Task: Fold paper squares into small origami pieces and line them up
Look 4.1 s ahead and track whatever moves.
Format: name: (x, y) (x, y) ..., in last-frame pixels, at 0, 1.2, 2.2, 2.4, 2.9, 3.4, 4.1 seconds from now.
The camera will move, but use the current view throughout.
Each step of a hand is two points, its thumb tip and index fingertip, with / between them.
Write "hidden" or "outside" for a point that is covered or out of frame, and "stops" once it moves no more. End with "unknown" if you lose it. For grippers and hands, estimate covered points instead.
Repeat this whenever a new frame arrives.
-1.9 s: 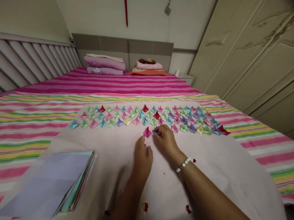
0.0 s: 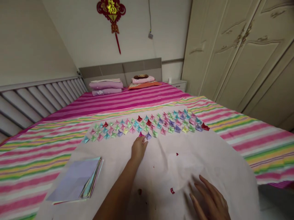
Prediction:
lavender paper sheet: (76, 179) (76, 179) (76, 178) (72, 177) (65, 191) outside outside
left hand: (146, 142)/(146, 137) (138, 149)/(139, 145) (84, 185)/(78, 177) (75, 187)/(77, 180) (40, 192)/(50, 183) (126, 200)/(132, 190) outside/(137, 182)
right hand: (193, 197)/(193, 184) (194, 199)/(192, 187) (194, 198)/(191, 187) (193, 198)/(191, 187) (185, 203)/(182, 190) outside/(150, 203) outside

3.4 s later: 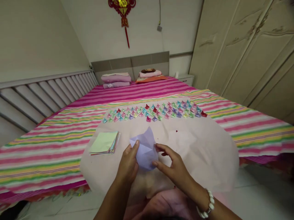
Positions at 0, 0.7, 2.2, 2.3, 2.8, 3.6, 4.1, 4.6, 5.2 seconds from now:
lavender paper sheet: (146, 150) (158, 158) (153, 150) (153, 149) (149, 150) (151, 155) (154, 159) (161, 161) (156, 160)
lavender paper sheet: hidden hidden hidden hidden hidden hidden (144, 157) (111, 137) (110, 138)
left hand: (142, 140)/(144, 140) (158, 155)/(147, 140) (146, 149)/(148, 143) (151, 151)/(151, 145) (147, 155)/(146, 152) (152, 160)/(151, 156) (150, 158)/(150, 159) (110, 133)/(107, 132) (153, 159)/(158, 158)
right hand: (153, 161)/(155, 145) (163, 152)/(163, 157) (162, 153)/(161, 152) (161, 153)/(160, 152) (170, 154)/(169, 148) (162, 161)/(163, 155) (155, 161)/(169, 165) (159, 154)/(169, 164) (156, 154)/(163, 164)

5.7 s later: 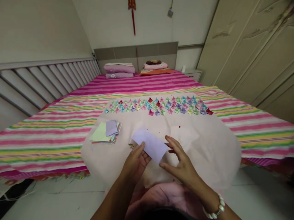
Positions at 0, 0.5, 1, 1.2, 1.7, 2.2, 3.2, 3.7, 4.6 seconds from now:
lavender paper sheet: (150, 144) (152, 148) (152, 144) (152, 144) (156, 146) (161, 153) (162, 155) (157, 164) (162, 152)
left hand: (146, 142)/(148, 141) (153, 146)/(154, 142) (154, 150)/(155, 147) (155, 149)/(156, 146) (160, 153)/(158, 154) (158, 153)/(153, 143) (158, 152)/(157, 156) (159, 146)/(158, 150) (161, 155)/(161, 152)
right hand: (163, 158)/(166, 136) (169, 156)/(159, 151) (165, 157)/(163, 154) (164, 152)/(166, 155) (163, 152)/(162, 148) (163, 152)/(161, 146) (160, 154)/(161, 149) (156, 163)/(160, 157) (161, 150)/(164, 147)

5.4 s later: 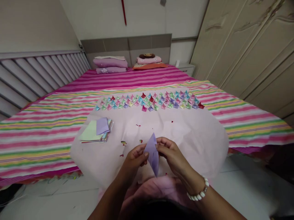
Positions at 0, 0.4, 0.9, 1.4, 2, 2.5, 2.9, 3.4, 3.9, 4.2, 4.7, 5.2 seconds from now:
lavender paper sheet: (153, 153) (153, 148) (152, 149) (153, 149) (151, 141) stops
left hand: (150, 152)/(151, 145) (150, 147)/(146, 140) (152, 149)/(153, 145) (150, 147)/(150, 137) (147, 139)/(153, 140) (151, 146)/(152, 144) (151, 142)/(150, 147) (145, 142)/(146, 135) (149, 150)/(153, 146) (143, 151)/(152, 144) (150, 145)/(146, 135) (149, 144)/(148, 148)
right hand: (154, 145)/(153, 144) (151, 148)/(150, 146) (153, 147)/(150, 144) (155, 145)/(149, 143) (159, 136)/(155, 139) (152, 145)/(156, 148) (149, 152)/(153, 155) (151, 150)/(155, 154) (150, 152)/(152, 153) (153, 153)/(151, 151) (149, 148)/(150, 148) (149, 146)/(150, 146)

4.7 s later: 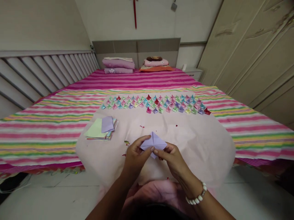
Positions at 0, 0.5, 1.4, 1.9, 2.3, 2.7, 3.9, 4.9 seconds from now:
lavender paper sheet: (153, 144) (155, 145) (153, 141) (161, 152) (160, 152) (156, 146) (156, 151) (155, 147)
left hand: (154, 147)/(151, 137) (154, 146)/(152, 150) (153, 145)/(149, 153) (154, 152)/(152, 158) (158, 158)/(158, 166) (142, 139)/(149, 140) (154, 150)/(153, 150) (158, 150)/(155, 152)
right hand: (153, 150)/(154, 150) (153, 147)/(154, 148) (158, 145)/(162, 149) (164, 152)/(159, 136) (161, 153)/(161, 151) (160, 147)/(160, 147) (159, 145)/(157, 144) (156, 144)/(157, 149)

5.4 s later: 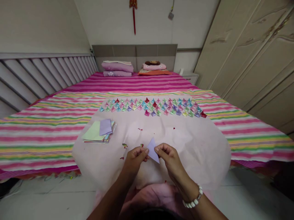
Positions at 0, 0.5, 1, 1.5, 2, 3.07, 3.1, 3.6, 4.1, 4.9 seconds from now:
lavender paper sheet: (153, 150) (153, 156) (154, 159) (154, 160) (154, 155) (149, 153) (149, 152) (150, 154) (151, 158) (151, 162)
left hand: (150, 150)/(149, 156) (150, 152)/(146, 161) (149, 154)/(146, 164) (149, 155)/(146, 163) (150, 152)/(148, 148) (148, 153)/(151, 145) (148, 153)/(151, 145) (146, 157)/(148, 142) (149, 160)/(148, 145) (146, 158)/(144, 144)
right hand: (154, 148)/(157, 153) (156, 149)/(155, 156) (157, 147)/(157, 156) (156, 150)/(156, 155) (151, 154)/(150, 155) (155, 155)/(149, 152) (154, 155)/(149, 151) (157, 156)/(153, 146) (158, 156)/(156, 149) (161, 157)/(155, 158)

